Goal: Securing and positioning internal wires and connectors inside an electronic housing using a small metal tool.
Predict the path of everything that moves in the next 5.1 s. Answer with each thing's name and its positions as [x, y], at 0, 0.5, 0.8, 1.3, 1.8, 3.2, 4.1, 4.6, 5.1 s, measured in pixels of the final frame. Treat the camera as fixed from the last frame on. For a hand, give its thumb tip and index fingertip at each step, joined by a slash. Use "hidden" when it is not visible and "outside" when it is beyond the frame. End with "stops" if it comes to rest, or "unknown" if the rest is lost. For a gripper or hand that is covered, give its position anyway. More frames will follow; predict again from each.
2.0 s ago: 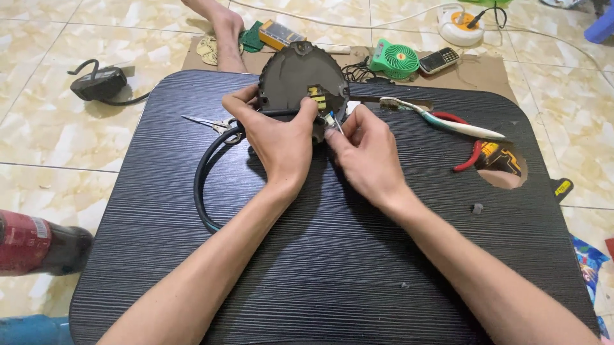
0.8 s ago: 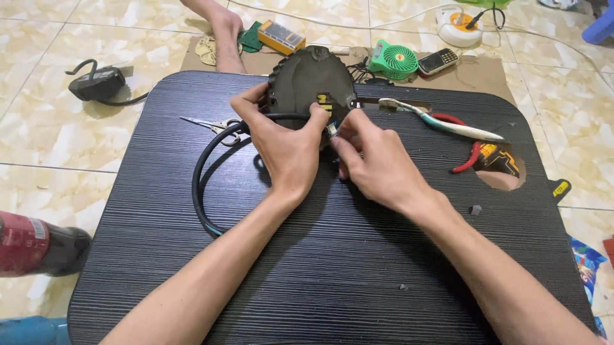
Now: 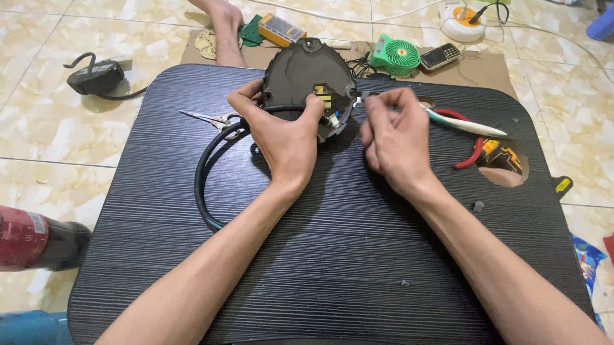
round black electronic housing with cable: [309, 85] [311, 86] [314, 91] [320, 95] [321, 96] [309, 89] [305, 89] [310, 92] [316, 93]
metal tweezers: [376, 108] [377, 139] [368, 141] [367, 143] [364, 143] [347, 121] [347, 125] [357, 117] [357, 122]
left hand: [313, 94]/[259, 80] [311, 95]/[261, 78] [310, 101]/[266, 78] [314, 91]/[274, 73] [323, 84]/[285, 69] [299, 82]/[262, 67] [293, 82]/[255, 75] [297, 81]/[263, 69] [309, 85]/[272, 66]
right hand: [374, 99]/[374, 102] [367, 119]/[358, 109] [357, 126]/[355, 137] [349, 126]/[356, 139] [345, 125]/[354, 139] [338, 120]/[343, 131] [339, 120]/[343, 129] [358, 114]/[357, 114] [345, 125]/[355, 132]

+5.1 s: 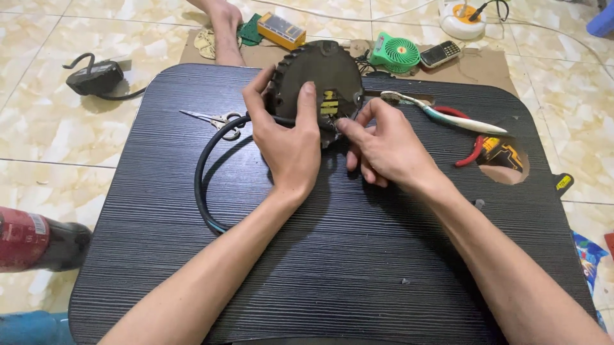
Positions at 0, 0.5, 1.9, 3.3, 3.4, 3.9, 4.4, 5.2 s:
metal tweezers: [358, 119] hidden [360, 116] [351, 123] [349, 126] [368, 110] [373, 103] [369, 146]
left hand: [309, 82]/[272, 63] [309, 85]/[273, 66] [306, 84]/[280, 58] [322, 73]/[273, 72] [325, 87]/[284, 67] [325, 93]/[298, 66] [312, 87]/[293, 64] [330, 94]/[306, 66]
right hand: [346, 122]/[356, 129] [345, 120]/[353, 133] [332, 122]/[337, 111] [333, 129]/[328, 105] [329, 132]/[323, 107] [364, 110]/[345, 109] [366, 97]/[346, 86] [357, 127]/[353, 135]

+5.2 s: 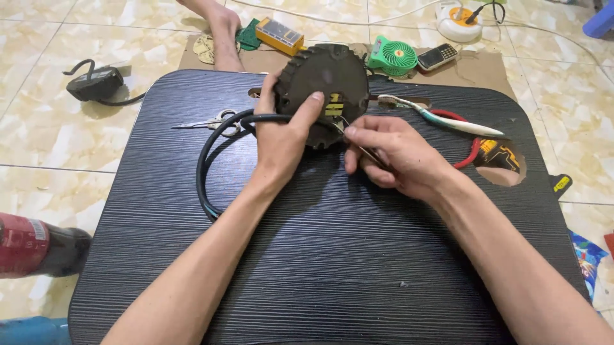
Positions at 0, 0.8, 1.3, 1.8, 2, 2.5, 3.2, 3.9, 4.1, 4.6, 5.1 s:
round black electronic housing with cable: [321, 94] [321, 95] [314, 92] [309, 90] [310, 91] [309, 93] [309, 93] [318, 95] [317, 93] [312, 90] [306, 88]
metal tweezers: [364, 148] [361, 142] [344, 147] [346, 146] [351, 144] [380, 117] [386, 132] [364, 137] [356, 134] [348, 121] [349, 120]
left hand: [324, 97]/[300, 70] [326, 95]/[297, 74] [319, 91]/[287, 73] [308, 85]/[277, 73] [309, 85]/[273, 73] [300, 86]/[273, 77] [299, 86]/[270, 77] [320, 93]/[291, 74] [320, 93]/[290, 75] [318, 92]/[282, 73] [308, 89]/[274, 80]
right hand: [351, 129]/[348, 137] [344, 124]/[358, 135] [336, 122]/[348, 135] [340, 117]/[345, 116] [342, 120]/[342, 108] [382, 93]/[373, 92] [378, 112]/[369, 110] [354, 128]/[357, 135] [348, 126]/[355, 132] [334, 118]/[349, 127] [336, 117]/[343, 130]

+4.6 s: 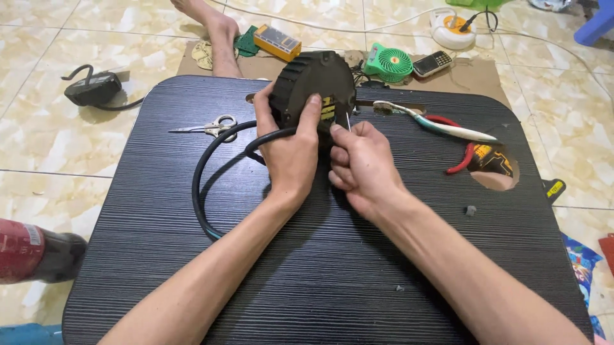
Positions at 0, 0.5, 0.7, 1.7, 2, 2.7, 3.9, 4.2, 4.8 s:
round black electronic housing with cable: [313, 97] [307, 95] [307, 96] [320, 101] [315, 98] [313, 102] [312, 103] [314, 102] [323, 108]
metal tweezers: [348, 127] [349, 126] [349, 136] [351, 131] [350, 130] [358, 130] [387, 111] [375, 146] [368, 153]
left hand: [319, 99]/[283, 80] [309, 95]/[275, 86] [307, 91]/[276, 82] [323, 102]/[293, 84] [320, 97]/[286, 83] [309, 92]/[276, 84] [301, 93]/[276, 86] [304, 93]/[281, 85] [313, 122]/[288, 83]
right hand: [334, 124]/[349, 133] [336, 123]/[343, 136] [340, 126]/[349, 139] [338, 129]/[357, 137] [337, 124]/[346, 136] [347, 122]/[347, 124] [383, 105]/[381, 106] [366, 130]/[361, 123] [358, 142]/[361, 152]

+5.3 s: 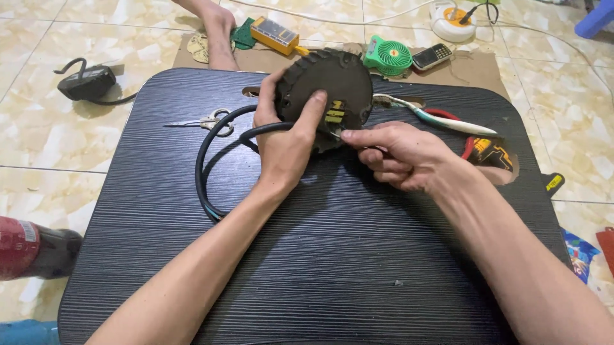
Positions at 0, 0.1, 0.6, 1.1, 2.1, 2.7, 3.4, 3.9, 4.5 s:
round black electronic housing with cable: [324, 98] [321, 94] [312, 90] [305, 88] [314, 93] [310, 92] [314, 93] [301, 89] [303, 90]
metal tweezers: [359, 143] [357, 140] [347, 134] [345, 128] [353, 146] [349, 132] [352, 136] [375, 112] [376, 105]
left hand: [325, 98]/[296, 69] [322, 92]/[291, 68] [310, 86]/[273, 72] [301, 83]/[264, 71] [310, 86]/[277, 68] [303, 82]/[268, 70] [308, 86]/[273, 74] [288, 81]/[255, 76] [290, 83]/[258, 78]
right hand: [349, 134]/[363, 144] [346, 131]/[360, 141] [334, 123]/[349, 137] [335, 125]/[340, 136] [335, 129]/[335, 115] [334, 126]/[338, 125] [336, 124]/[339, 127] [363, 110]/[361, 103] [368, 100]/[365, 101]

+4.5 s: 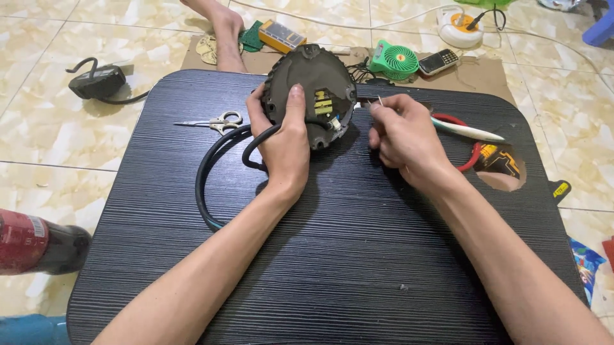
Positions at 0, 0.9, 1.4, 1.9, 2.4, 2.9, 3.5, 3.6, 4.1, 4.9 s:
round black electronic housing with cable: [310, 94] [331, 97] [319, 91] [316, 90] [307, 89] [308, 91] [321, 92] [318, 90] [315, 92] [322, 98]
metal tweezers: [382, 109] [374, 140] [353, 125] [354, 123] [391, 138] [385, 133] [352, 122] [349, 122] [358, 116] [367, 126]
left hand: [298, 87]/[266, 81] [337, 100]/[302, 73] [324, 97]/[287, 78] [320, 93]/[282, 78] [301, 81]/[267, 73] [295, 83]/[264, 77] [324, 92]/[287, 74] [324, 92]/[284, 76] [316, 90]/[279, 82] [315, 88]/[286, 74]
right hand: [375, 104]/[372, 105] [358, 133]/[367, 137] [342, 127]/[349, 125] [348, 120]/[351, 126] [381, 113]/[380, 100] [378, 111]/[372, 115] [349, 125]/[352, 132] [344, 126]/[346, 132] [353, 118]/[354, 122] [363, 130]/[360, 138]

